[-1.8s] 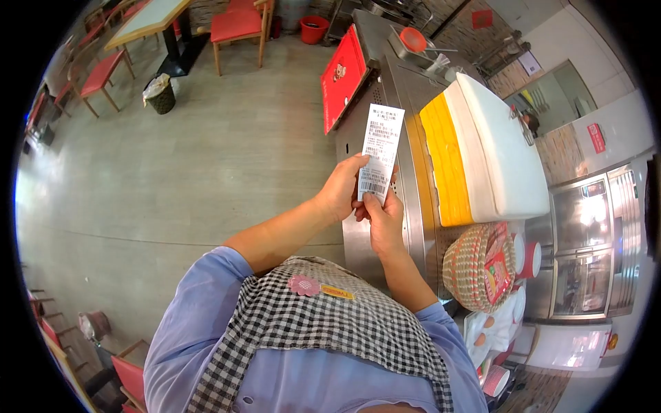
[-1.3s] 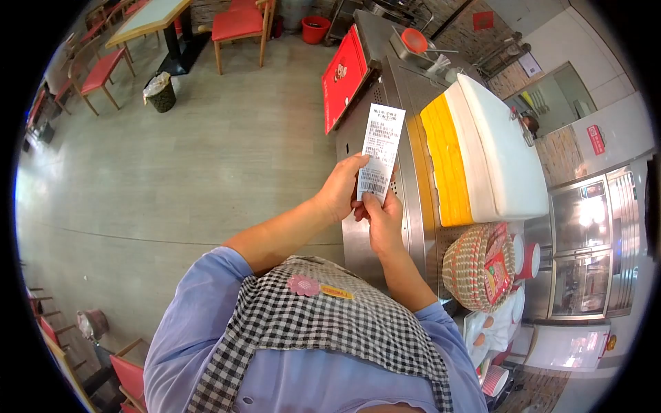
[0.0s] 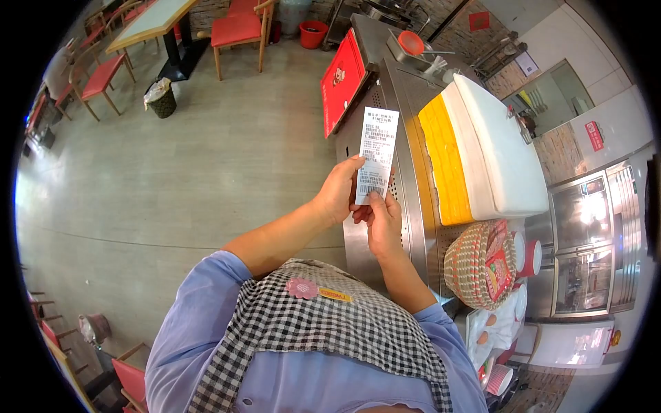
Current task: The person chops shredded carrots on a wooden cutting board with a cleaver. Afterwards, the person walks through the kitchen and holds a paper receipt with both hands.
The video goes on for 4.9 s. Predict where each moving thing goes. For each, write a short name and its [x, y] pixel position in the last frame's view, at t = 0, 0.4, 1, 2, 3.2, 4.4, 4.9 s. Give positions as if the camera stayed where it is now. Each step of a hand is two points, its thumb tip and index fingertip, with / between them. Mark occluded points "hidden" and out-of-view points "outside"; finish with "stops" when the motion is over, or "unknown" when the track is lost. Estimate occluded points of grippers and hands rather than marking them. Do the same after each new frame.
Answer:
white paper receipt: [376, 156] [375, 157] [375, 158] [380, 151] [378, 148] [362, 135] [327, 114]
left hand: [358, 159]/[382, 164] [358, 162]/[383, 167] [357, 165]/[383, 169] [361, 159]/[388, 163] [360, 155]/[380, 162] [344, 140]/[364, 148] [310, 107]/[331, 116]

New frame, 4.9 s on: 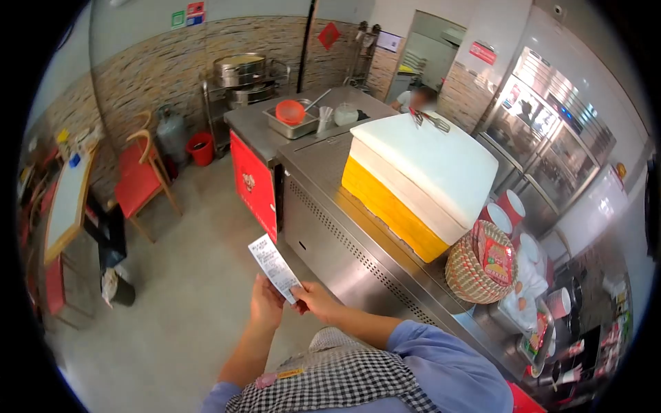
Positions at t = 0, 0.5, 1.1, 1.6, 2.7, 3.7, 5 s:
white paper receipt: [276, 268] [268, 198] [208, 143] [207, 113] [249, 85] [290, 91] [333, 64]
left hand: [258, 275]/[280, 267] [218, 293]/[217, 296] [179, 225]/[180, 229] [169, 182]/[170, 184] [197, 124]/[199, 125] [255, 99]/[259, 102] [297, 71]/[298, 72]
right hand: [293, 286]/[290, 296] [273, 214]/[269, 221] [210, 151]/[207, 156] [207, 119]/[205, 124] [242, 89]/[242, 90] [280, 93]/[282, 95] [325, 65]/[326, 67]

